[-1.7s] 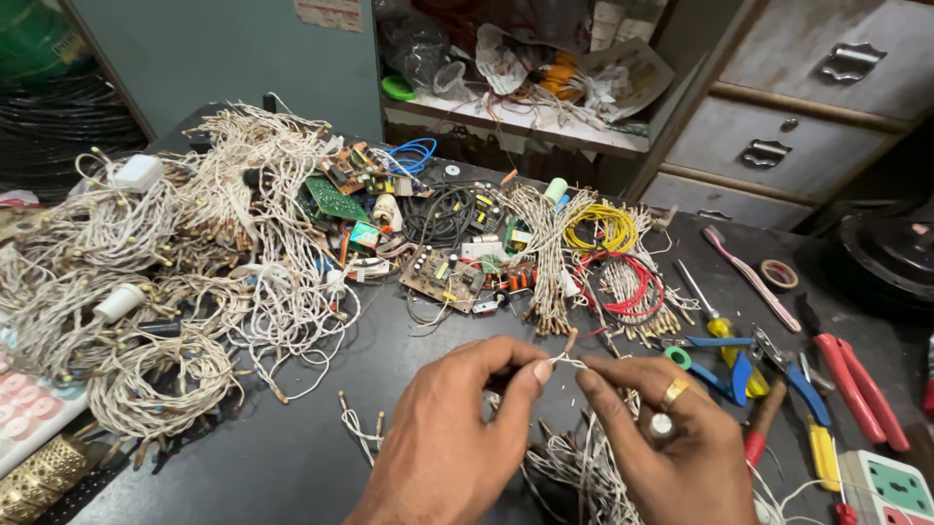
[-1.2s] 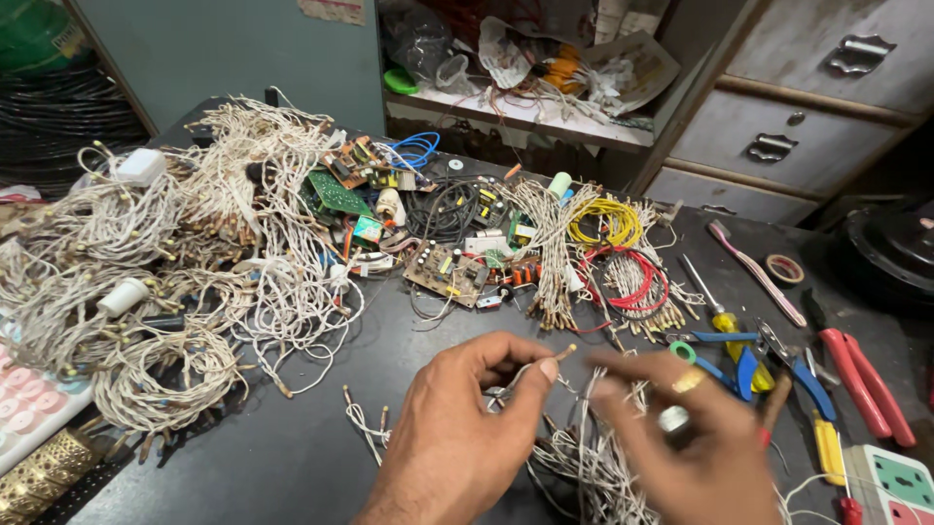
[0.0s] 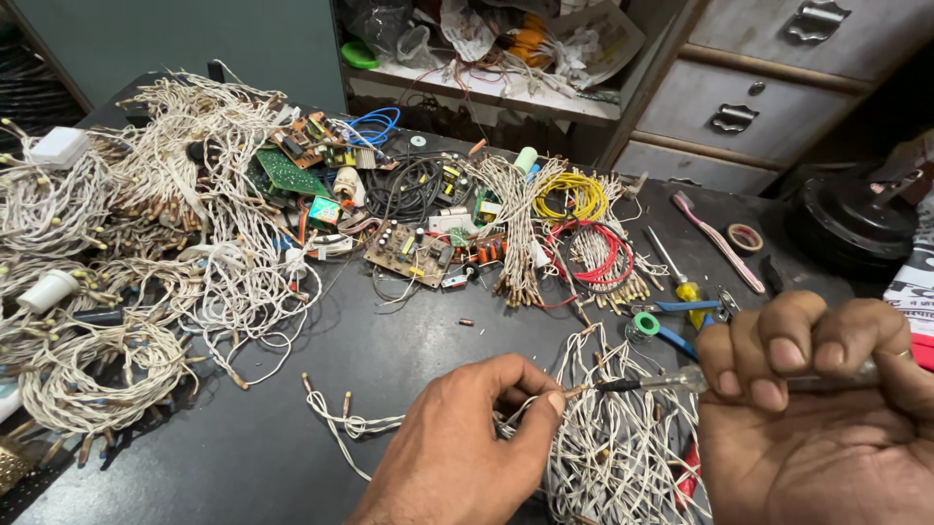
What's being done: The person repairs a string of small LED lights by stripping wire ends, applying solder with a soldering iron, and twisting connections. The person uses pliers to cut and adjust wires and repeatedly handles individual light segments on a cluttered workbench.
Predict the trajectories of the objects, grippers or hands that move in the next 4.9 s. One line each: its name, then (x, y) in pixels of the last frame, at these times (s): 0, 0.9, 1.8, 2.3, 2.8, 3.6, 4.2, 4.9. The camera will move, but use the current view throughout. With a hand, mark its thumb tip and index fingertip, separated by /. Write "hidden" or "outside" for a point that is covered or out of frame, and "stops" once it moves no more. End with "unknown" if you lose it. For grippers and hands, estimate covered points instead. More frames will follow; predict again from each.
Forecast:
clear voltage tester screwdriver: (737, 381) (781, 377) (661, 382) (628, 393) (627, 388) (705, 383) (695, 384) (703, 386)
white LED light string: (606, 435) (601, 426) (579, 435) (557, 440) (557, 439) (596, 440) stops
left hand: (552, 402)/(546, 403) (542, 389)/(537, 388) (525, 378)/(522, 374) (530, 373)/(525, 365) (521, 379)/(515, 369) (541, 404)/(533, 396) (542, 406)/(525, 399) (539, 408)/(529, 405)
right hand: (909, 356)/(832, 405) (904, 323)/(848, 358) (578, 376)/(566, 362) (567, 377)/(567, 364) (566, 368)/(563, 358) (858, 358)/(786, 380) (845, 349)/(771, 380) (852, 355)/(782, 377)

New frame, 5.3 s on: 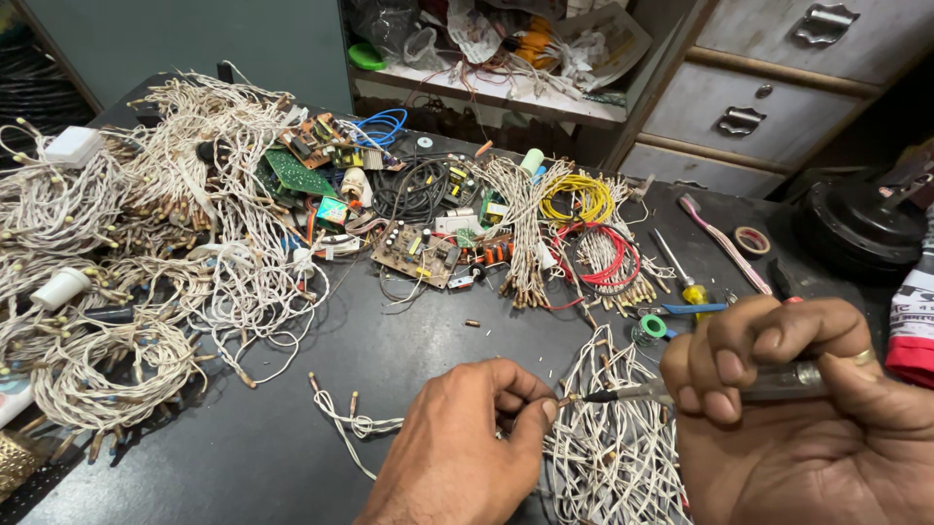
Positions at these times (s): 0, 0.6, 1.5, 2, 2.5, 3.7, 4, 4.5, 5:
clear voltage tester screwdriver: (708, 386) (700, 390) (699, 391) (696, 391) (697, 394) (697, 398) stops
right hand: (863, 358)/(787, 380) (850, 365)/(778, 399) (849, 367)/(776, 404) (863, 363)/(770, 405) (846, 377)/(769, 411) (848, 389)/(770, 421) (840, 391)/(763, 419) (835, 394)/(758, 418) (834, 386)/(757, 416)

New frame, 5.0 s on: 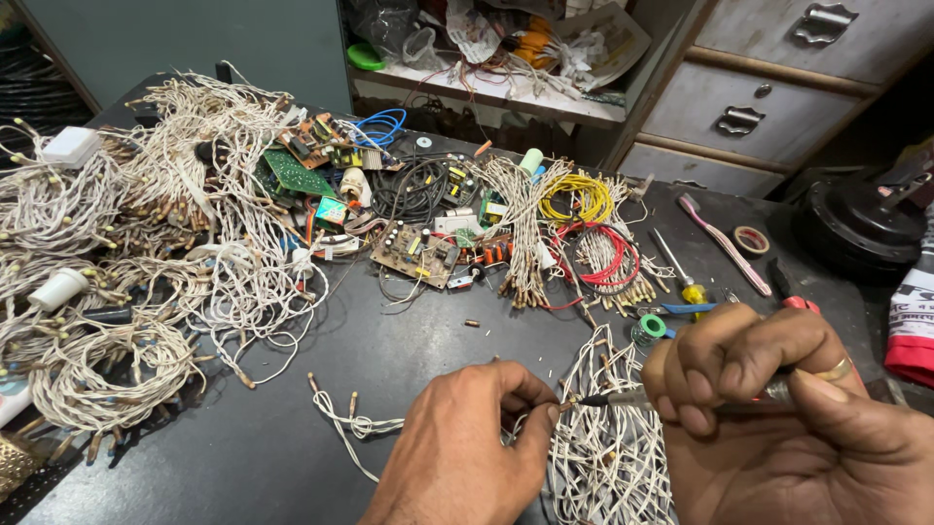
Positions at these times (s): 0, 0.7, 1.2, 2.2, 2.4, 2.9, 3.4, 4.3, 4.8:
right hand: (837, 385)/(759, 415) (835, 385)/(758, 403) (838, 398)/(754, 413) (819, 386)/(743, 396) (814, 380)/(742, 385) (812, 371)/(746, 364) (822, 375)/(753, 393) (820, 379)/(750, 385) (810, 371)/(741, 379)

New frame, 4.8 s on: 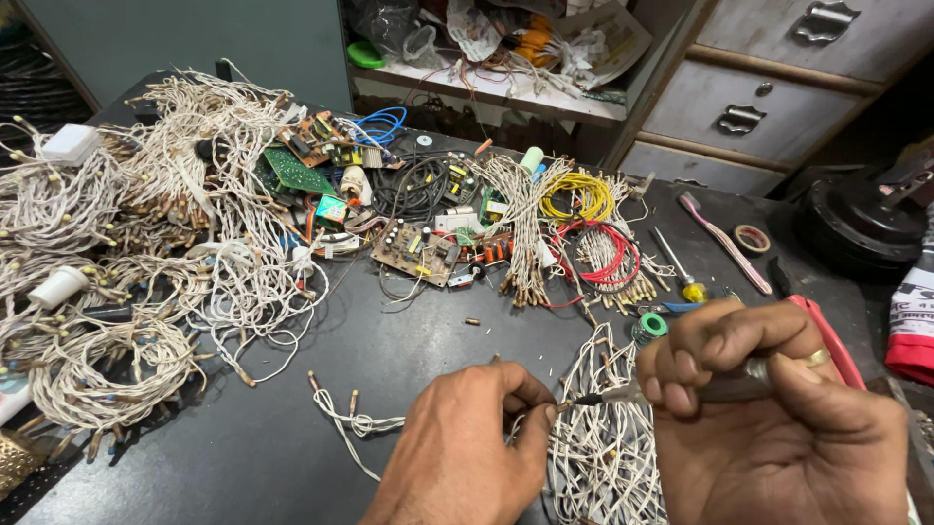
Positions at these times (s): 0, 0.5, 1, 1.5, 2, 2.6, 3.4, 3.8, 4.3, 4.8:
clear voltage tester screwdriver: (680, 386) (700, 384) (740, 365) (580, 337) hidden hidden (633, 396) (660, 386) (655, 389) (651, 386)
white LED light string: (600, 439) (599, 439) (603, 431) (574, 432) (592, 408) (565, 427) (557, 450) (576, 445) stops
left hand: (540, 418)/(542, 402) (539, 405)/(538, 399) (513, 371)/(509, 370) (478, 327)/(468, 324) (450, 313)/(432, 308) (470, 359)/(456, 346) (522, 388)/(494, 381) (528, 368)/(520, 360) (537, 368)/(526, 361) (543, 369)/(537, 370)
right hand: (812, 368)/(743, 375) (852, 367)/(772, 386) (670, 352)/(665, 339) (584, 377)/(577, 343) (487, 441)/(467, 404) (533, 423)/(522, 386) (556, 380)/(557, 367) (579, 362)/(576, 355) (579, 370)/(576, 357) (589, 372)/(586, 364)

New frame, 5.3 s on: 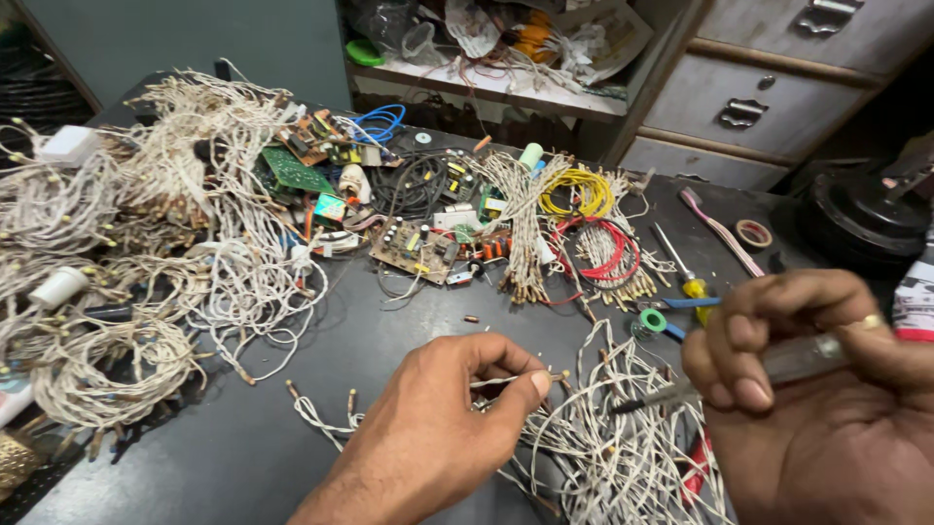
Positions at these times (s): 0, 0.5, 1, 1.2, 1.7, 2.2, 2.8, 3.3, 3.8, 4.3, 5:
clear voltage tester screwdriver: (733, 378) (743, 387) (733, 390) (725, 387) (717, 385) (718, 386) (706, 380) (695, 370) (698, 366) (693, 371) (684, 371)
left hand: (542, 384)/(532, 388) (549, 402)/(539, 413) (552, 407)/(540, 419) (552, 407)/(539, 416) (549, 410)/(536, 418) (546, 403)/(534, 411) (548, 405)/(536, 411) (549, 406)/(532, 411) (549, 412)/(534, 415) (549, 423)/(537, 419) (547, 425)/(536, 424)
right hand: (888, 323)/(790, 325) (916, 355)/(835, 374) (902, 380)/(817, 380) (894, 378)/(810, 380) (880, 380)/(807, 384) (882, 380)/(806, 390) (859, 352)/(777, 353) (857, 349)/(774, 318) (856, 335)/(776, 297) (830, 326)/(785, 306) (815, 322)/(759, 299)

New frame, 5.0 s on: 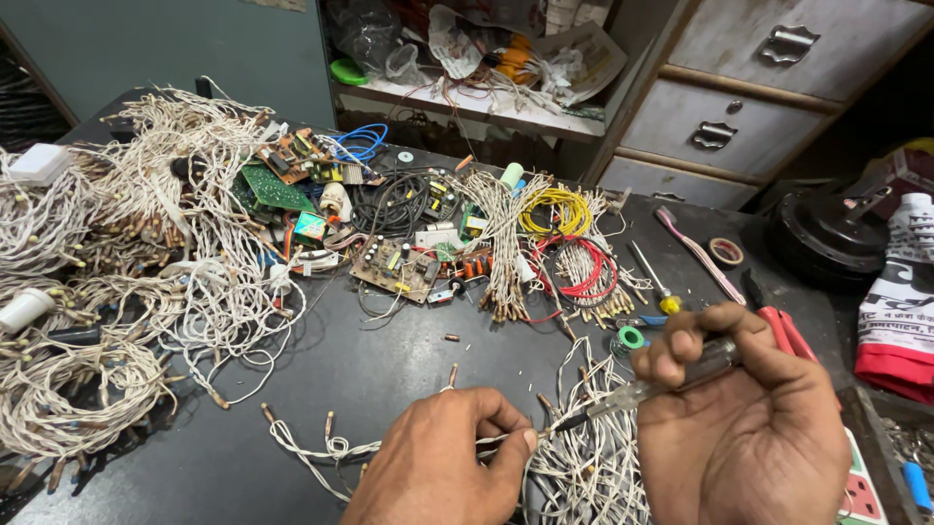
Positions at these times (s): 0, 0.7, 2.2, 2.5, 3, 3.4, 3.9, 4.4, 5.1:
clear voltage tester screwdriver: (652, 385) (654, 389) (658, 393) (666, 396) (673, 402) (671, 404) (664, 406) (662, 406) (656, 400)
right hand: (770, 336)/(719, 315) (775, 342)/(725, 318) (788, 358)/(732, 335) (807, 370)/(752, 358) (813, 378)/(760, 379) (812, 380)/(757, 385) (791, 387)/(737, 386) (789, 388)/(740, 389) (776, 373)/(722, 340)

